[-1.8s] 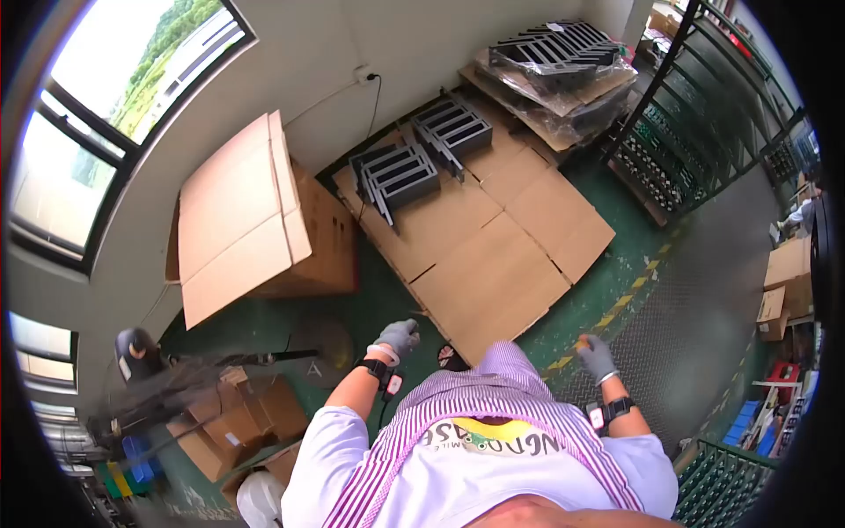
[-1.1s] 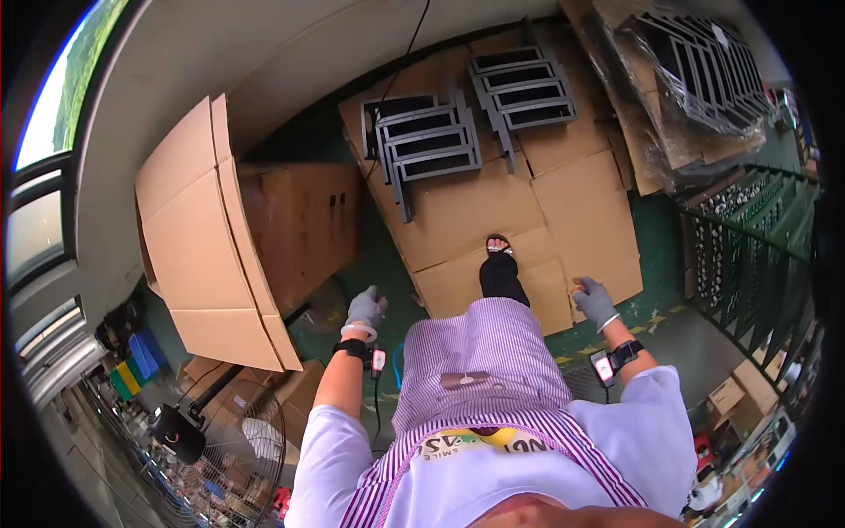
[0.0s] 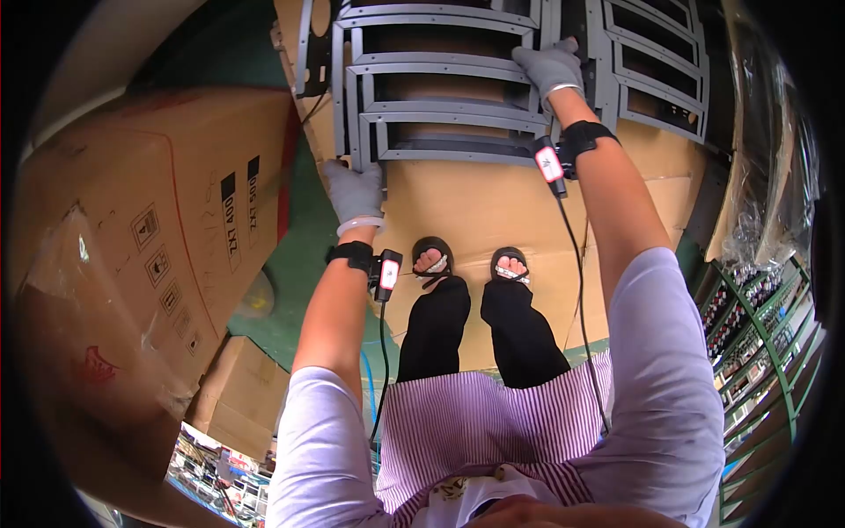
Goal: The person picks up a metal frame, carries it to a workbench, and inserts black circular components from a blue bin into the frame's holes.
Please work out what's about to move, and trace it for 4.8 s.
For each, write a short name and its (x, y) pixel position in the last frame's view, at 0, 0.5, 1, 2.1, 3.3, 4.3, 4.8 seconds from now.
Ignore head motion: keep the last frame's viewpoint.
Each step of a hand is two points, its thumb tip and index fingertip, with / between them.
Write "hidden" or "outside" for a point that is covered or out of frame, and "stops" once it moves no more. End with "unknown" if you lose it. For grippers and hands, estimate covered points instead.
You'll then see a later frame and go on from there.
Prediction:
gray metal frame: (442, 33) (458, 125) (465, 134) outside outside outside outside
gray metal frame: (442, 53) (457, 144) (462, 155) outside outside outside outside
gray metal frame: (444, 84) (455, 176) (458, 188) outside outside outside (421, 527)
gray metal frame: (446, 104) (453, 194) (455, 206) outside outside outside (419, 527)
gray metal frame: (450, 135) (452, 220) (454, 233) outside outside outside (417, 527)
gray metal frame: (453, 152) (451, 237) (452, 250) outside outside outside (417, 527)
left hand: (371, 164)/(337, 160) (379, 232)/(354, 216) (377, 247)/(356, 229) outside outside outside outside
right hand: (520, 55)/(576, 42) (531, 147)/(577, 134) (547, 160)/(581, 142) outside outside outside outside

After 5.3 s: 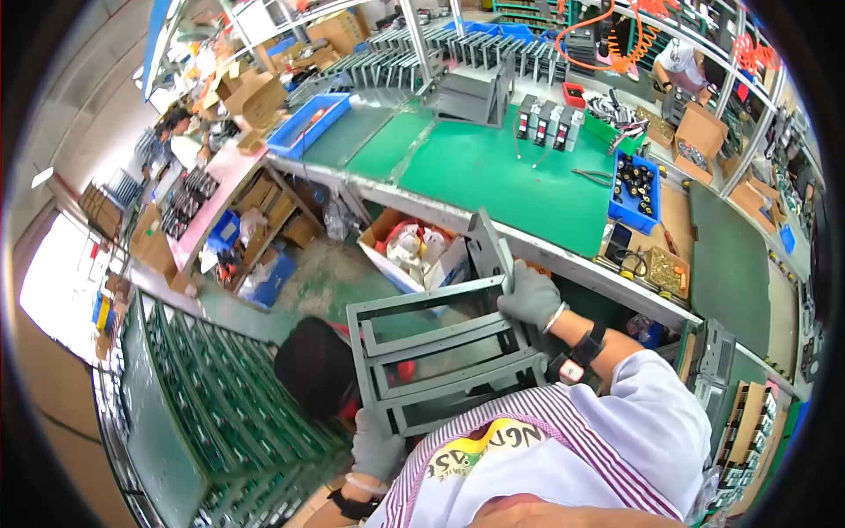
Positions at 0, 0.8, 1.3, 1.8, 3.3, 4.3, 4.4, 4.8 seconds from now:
gray metal frame: (422, 314) (441, 168) (431, 165) (367, 138) (374, 147) stops
gray metal frame: (433, 339) (456, 170) (475, 152) (461, 127) (435, 166) (406, 158) stops
gray metal frame: (442, 367) (474, 176) (497, 158) (489, 138) (481, 145) (452, 126) (444, 132) (443, 157)
gray metal frame: (450, 384) (485, 187) (511, 165) (506, 145) (518, 160) stops
gray metal frame: (457, 401) (499, 191) (524, 165) (519, 145) (537, 165) stops
gray metal frame: (456, 416) (510, 198) (534, 161) (534, 147) (550, 172) stops
left hand: (396, 436)/(371, 418) (500, 191)/(469, 202) (433, 171)/(430, 179) (364, 108)/(363, 106) (401, 201)/(408, 194) (430, 114)/(435, 115) (433, 109)/(433, 112) (476, 159)/(479, 158)
right hand: (507, 301)/(522, 280) (477, 123)/(473, 113) (477, 164)/(460, 153) (455, 164)/(442, 152) (502, 201)/(501, 164) (503, 185)/(508, 169) (504, 182)/(511, 168) (497, 182)/(497, 163)

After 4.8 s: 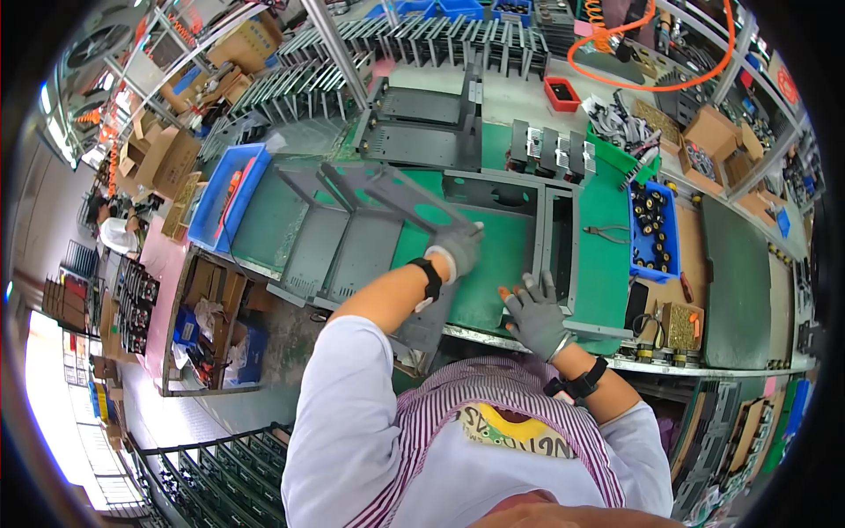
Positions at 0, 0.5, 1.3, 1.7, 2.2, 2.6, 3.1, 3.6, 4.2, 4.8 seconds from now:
gray metal frame: (416, 251) (435, 258) (427, 260) stops
gray metal frame: (531, 231) (524, 242) (489, 262) (498, 269) stops
gray metal frame: (557, 243) (557, 243) (548, 252) (532, 249) (543, 293) (544, 294) (559, 277) (541, 283) stops
gray metal frame: (573, 248) (573, 248) (566, 256) (570, 252) (606, 281) (628, 300) (612, 295) (597, 295) stops
left hand: (466, 258)/(468, 251) (420, 342)/(420, 331) (468, 351)/(462, 331) (556, 301)/(537, 280) (568, 281)/(567, 277) (603, 275)/(595, 274) (574, 368)/(574, 348) (557, 369)/(563, 347) (581, 363)/(576, 351) (578, 353)/(573, 349)
right hand: (511, 326)/(508, 296) (502, 318)/(499, 317) (568, 307)/(569, 279) (594, 307)/(589, 300) (638, 336)/(643, 307) (652, 362)/(656, 332) (632, 357)/(639, 328) (613, 349)/(619, 330) (653, 228)/(655, 202) (642, 240)/(638, 220)

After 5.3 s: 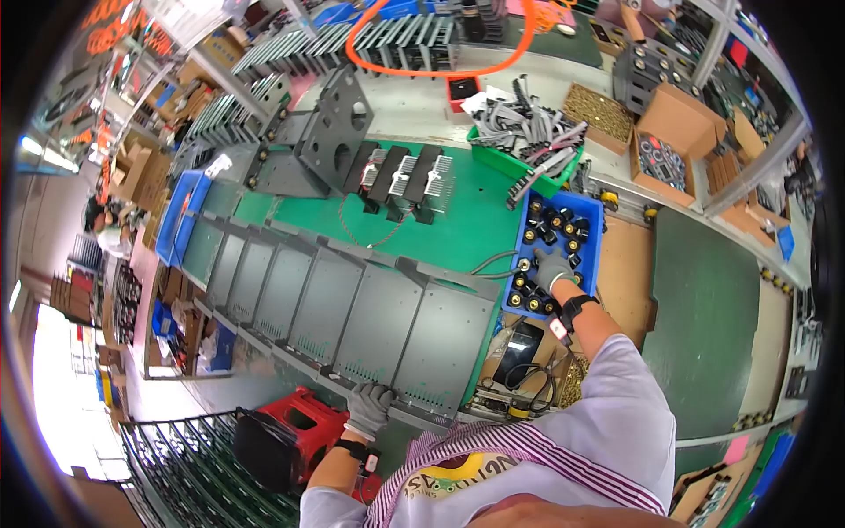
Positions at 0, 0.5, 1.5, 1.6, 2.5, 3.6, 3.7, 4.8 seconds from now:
black round connector with brass center: hidden hidden (436, 349) (435, 348) (456, 320) stops
black round connector with brass center: hidden hidden (445, 320) (442, 319) (423, 354) (435, 348) stops
right hand: (539, 279)/(539, 250) (537, 256)/(533, 245) (441, 356)/(427, 344) (440, 348)/(423, 337) (416, 368)/(399, 356) (548, 284)/(538, 264) (548, 281)/(539, 260) (548, 275)/(534, 261)

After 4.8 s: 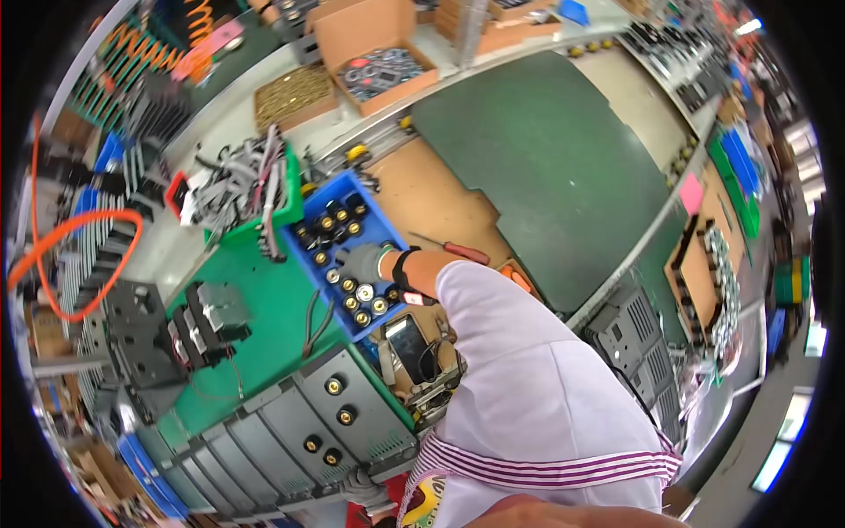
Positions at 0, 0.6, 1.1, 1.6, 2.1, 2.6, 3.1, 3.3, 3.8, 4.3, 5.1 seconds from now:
black round connector with brass center: hidden hidden hidden (406, 320) (303, 458) (272, 457) (248, 455) stops
black round connector with brass center: hidden hidden hidden (378, 315) (292, 468) (278, 466) (266, 463) stops
black round connector with brass center: hidden hidden hidden (357, 296) (270, 473) (247, 488) stops
black round connector with brass center: hidden hidden hidden (360, 312) (285, 475) (262, 494) (258, 481) stops
left hand: (372, 470)/(361, 467) (377, 476)/(362, 469) (368, 470)/(360, 472) (368, 476)/(361, 472) (378, 492)/(359, 479) (323, 501)/(307, 490) (317, 503)/(310, 498) (318, 501)/(312, 496) (319, 496)/(314, 496) (319, 496)/(312, 494) (319, 514)/(303, 509)
right hand: (361, 276)/(341, 277) (347, 294)/(331, 273) (347, 285)/(340, 265) (369, 301)/(354, 310) (273, 487)/(270, 473) (250, 502)/(245, 492) outside/(302, 519) (378, 366)/(367, 355) (385, 277)/(364, 247) (373, 281)/(355, 270) (332, 520)/(299, 492)

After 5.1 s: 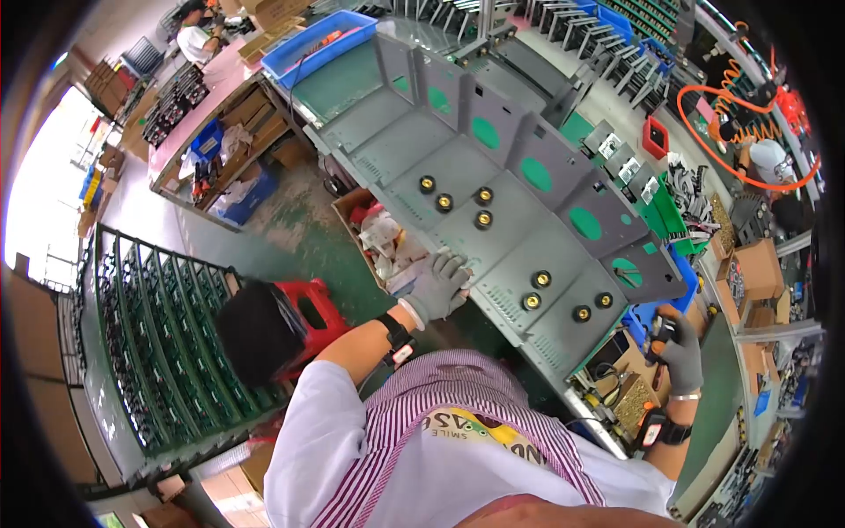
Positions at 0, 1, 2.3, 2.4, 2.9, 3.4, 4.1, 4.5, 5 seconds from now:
black round connector with brass center: (664, 327) (387, 139) hidden hidden (365, 118) stops
black round connector with brass center: (656, 346) (402, 134) (382, 117) stops
black round connector with brass center: hidden hidden (319, 95) (319, 99) (298, 105) (307, 110) (308, 113) (312, 118) (303, 130)
left hand: (465, 293)/(468, 272) (356, 163)/(356, 150) (317, 104)/(312, 96) (318, 106)/(312, 100) (297, 105)/(310, 103) (302, 111)/(314, 108) (301, 113)/(313, 111) (302, 118)/(318, 119) (294, 131)/(303, 131)
right hand: (657, 345)/(661, 310) (407, 133)/(396, 124) (327, 85)/(324, 94) (326, 89)/(328, 98) (298, 100)/(302, 90) (316, 109)/(315, 96) (318, 115)/(317, 103) (320, 121)/(319, 109) (315, 116)/(318, 110)

